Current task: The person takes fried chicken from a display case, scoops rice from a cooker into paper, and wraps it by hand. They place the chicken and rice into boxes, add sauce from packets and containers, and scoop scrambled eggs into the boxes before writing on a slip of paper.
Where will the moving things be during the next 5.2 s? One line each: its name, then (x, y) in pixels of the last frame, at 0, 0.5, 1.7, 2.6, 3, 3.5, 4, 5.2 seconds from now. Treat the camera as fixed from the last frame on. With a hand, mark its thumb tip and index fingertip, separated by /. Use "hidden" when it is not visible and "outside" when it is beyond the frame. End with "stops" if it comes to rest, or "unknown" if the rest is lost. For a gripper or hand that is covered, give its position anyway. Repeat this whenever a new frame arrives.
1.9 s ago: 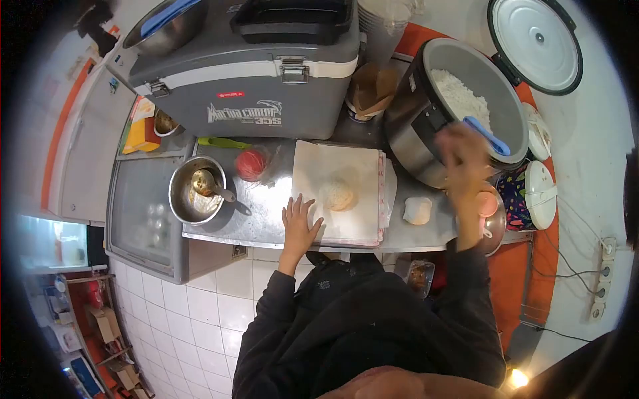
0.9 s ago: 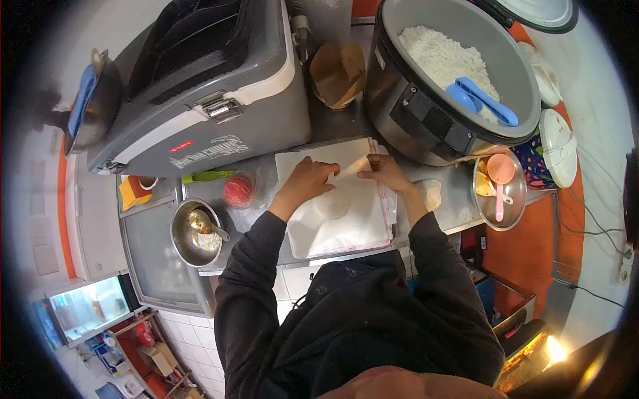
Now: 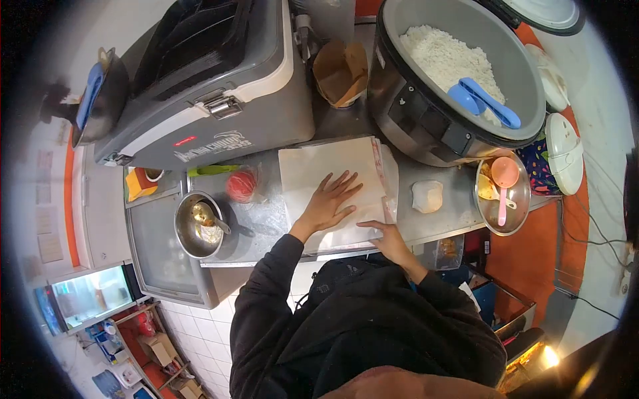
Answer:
rice portion in white wrapping paper: (336, 207) (333, 201) (332, 203) (344, 207) (360, 219) (316, 258) (265, 293) (290, 264)
blue plastic rice scoop: (477, 101) (477, 101) (477, 101) (477, 101) (477, 101) (475, 99) (337, 184) (347, 197)
left hand: (354, 207)/(361, 184) (326, 227)/(324, 205) (309, 219)/(314, 206) (332, 198)/(325, 187) (368, 230)/(358, 202) (306, 278)/(308, 231) (260, 299)/(251, 276) (274, 238)/(264, 221)
right hand: (366, 240)/(359, 225) (358, 192)/(362, 186) (366, 204)/(357, 193) (360, 210)/(356, 196) (374, 203)/(370, 203) (490, 91)/(487, 66) (382, 205)/(353, 180) unknown

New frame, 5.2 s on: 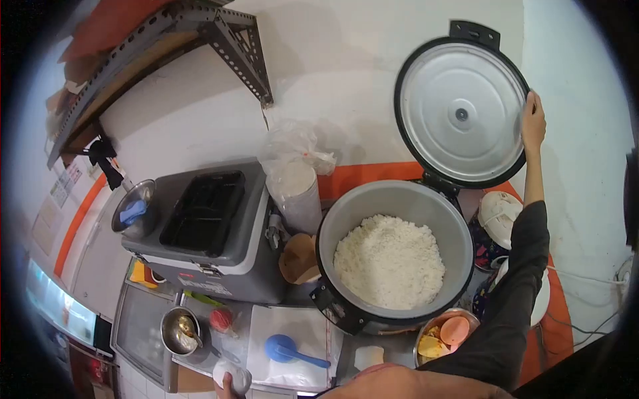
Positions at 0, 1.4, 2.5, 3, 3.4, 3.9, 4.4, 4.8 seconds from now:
rice portion in white wrapping paper: (232, 376) outside hidden hidden hidden hidden hidden hidden
paper-wrapped rice ball: (368, 357) outside hidden hidden hidden hidden hidden hidden
round rice cooker lid: (462, 114) (481, 328) stops
small orange, green and yellow carton: (143, 281) (143, 281) (143, 281) (143, 281) (143, 281) (143, 281) (143, 281) (171, 315)
left hand: (225, 357)/(224, 346) outside unknown
right hand: (529, 93)/(530, 91) outside unknown

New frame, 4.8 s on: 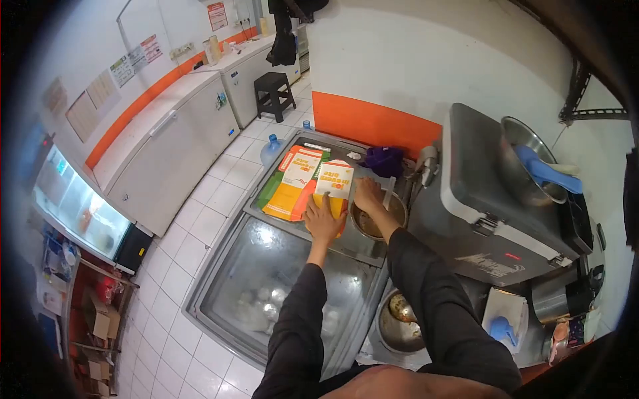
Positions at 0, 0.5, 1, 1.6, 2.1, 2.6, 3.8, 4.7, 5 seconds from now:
small orange, green and yellow carton: (332, 190) (328, 188) (329, 182) (322, 209) (307, 286) (449, 383) outside outside outside
left hand: (346, 213)/(326, 191) (343, 203)/(317, 186) (350, 183)/(314, 165) (340, 208)/(306, 193) (279, 307)/(285, 275) (446, 391)/(440, 383) outside outside outside
right hand: (356, 189)/(354, 184) (343, 186)/(345, 181) (358, 179)/(353, 169) (335, 194)/(329, 195) (359, 273)/(348, 258) outside unknown

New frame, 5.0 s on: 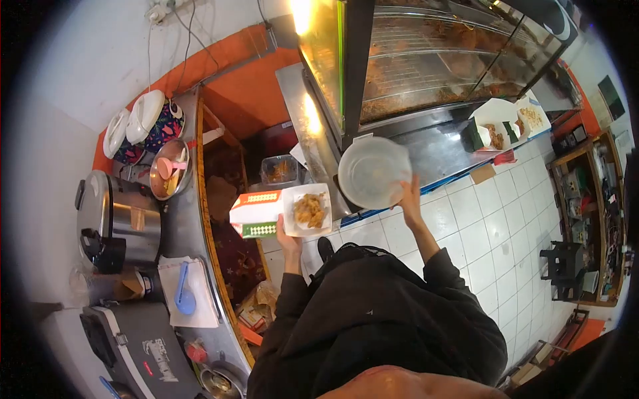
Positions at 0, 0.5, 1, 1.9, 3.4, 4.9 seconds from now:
paper-wrapped rice ball: (515, 129) (515, 129) (515, 129) (515, 129) (505, 148) (587, 168)
white meal box with fried chicken: (491, 132) (491, 132) (491, 132) (491, 132) (480, 126) (580, 119)
white meal box with crushed chicken: (517, 125) (517, 125) (517, 125) (517, 125) (520, 139) (591, 171)
small orange, green and yellow carton: (282, 212) (288, 203) (467, 214) (499, 121) (494, 122) (577, 110)
translucent plastic bowl: (374, 173) (329, 179) (329, 179) (329, 179) (329, 179) hidden
fried crispy bits: (310, 210) (311, 215) (469, 242) (499, 134) (493, 135) (576, 120)
left hand: (278, 215)/(288, 204) (279, 204)/(294, 195) (465, 212)/(458, 197) (511, 71)/(497, 54) (451, 128)/(443, 134) (564, 108)/(560, 108)
right hand: (402, 180)/(406, 170) (395, 202)/(400, 195) (492, 234)/(482, 223) (529, 122)/(523, 117) (538, 134)/(534, 139) (599, 181)/(596, 183)

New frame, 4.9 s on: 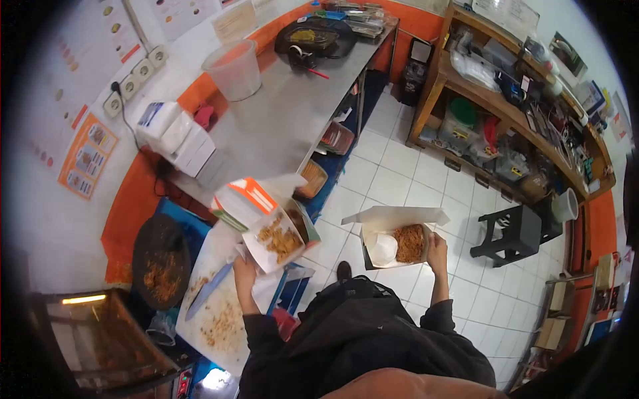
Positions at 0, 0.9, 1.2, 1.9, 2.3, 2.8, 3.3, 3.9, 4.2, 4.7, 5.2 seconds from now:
paper-wrapped rice ball: (383, 248) (315, 99) (303, 93) stops
white meal box with fried chicken: (288, 221) (278, 111) (291, 92) stops
white meal box with crushed chicken: (396, 244) (320, 93) (308, 87) stops
small orange, green and yellow carton: (263, 225) (281, 108) (278, 100) (278, 100) (278, 100) (275, 123) (277, 129) (273, 140) (276, 139) (283, 122) (278, 124)
fried crispy bits: (279, 239) (289, 118) (287, 110) (287, 110) (287, 110) (287, 110) (295, 112) (293, 124) (295, 124) (297, 114) (294, 111)
red pen: (318, 73) (318, 73) (318, 73) (318, 73) (318, 73) (316, 70) (337, 46) (346, 50) (318, 45) stops
left hand: (247, 252)/(247, 250) (262, 142)/(262, 152) (259, 146)/(258, 155) (335, 74)/(329, 71) (323, 71)/(318, 70) (274, 117)/(271, 125) (282, 120)/(280, 129) (283, 131)/(281, 138) (282, 134)/(274, 142) (283, 122)/(275, 122) (290, 122)/(278, 124)
right hand: (431, 231)/(429, 233) (336, 79)/(335, 84) (322, 68)/(321, 69) (311, 56)/(308, 49) (321, 58)/(319, 49) (318, 74)/(314, 72) (337, 56)/(336, 59) (345, 69)/(345, 69) (326, 64)/(321, 61) (308, 97)/(293, 90) (297, 96)/(284, 81)

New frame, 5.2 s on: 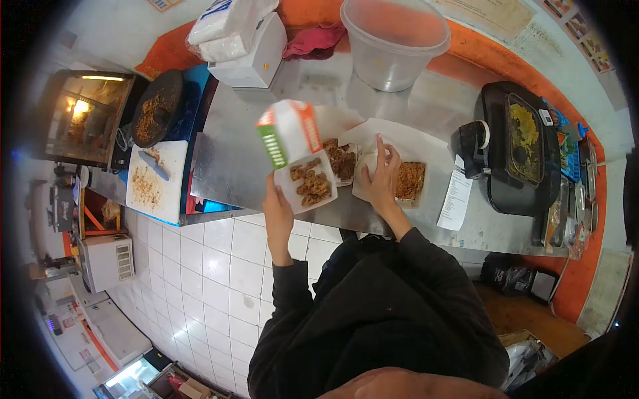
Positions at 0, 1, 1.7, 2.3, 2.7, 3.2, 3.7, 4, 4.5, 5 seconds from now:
small orange, green and yellow carton: (300, 163) (463, 220) (436, 231) (443, 230) (437, 240) (410, 230) (410, 228) (419, 227) (497, 304) (487, 376)
fried crispy bits: (310, 184) (463, 229) hidden hidden hidden hidden hidden hidden hidden hidden
left hand: (280, 190)/(277, 173) (458, 210)/(451, 194) (425, 237)/(419, 225) (459, 251)/(470, 223) (435, 253)/(459, 234) (410, 249)/(413, 227) (408, 247)/(413, 232) (408, 248)/(413, 232) (491, 311)/(511, 297) (523, 317)/(529, 311)
right hand: (366, 168)/(380, 139) (487, 221)/(494, 205) (462, 249)/(466, 232) (457, 241)/(459, 233) (491, 164)/(491, 158) (478, 173)/(476, 177) (428, 231)/(427, 211) (442, 246)/(452, 221) (490, 319)/(507, 312) (492, 362)/(496, 370)

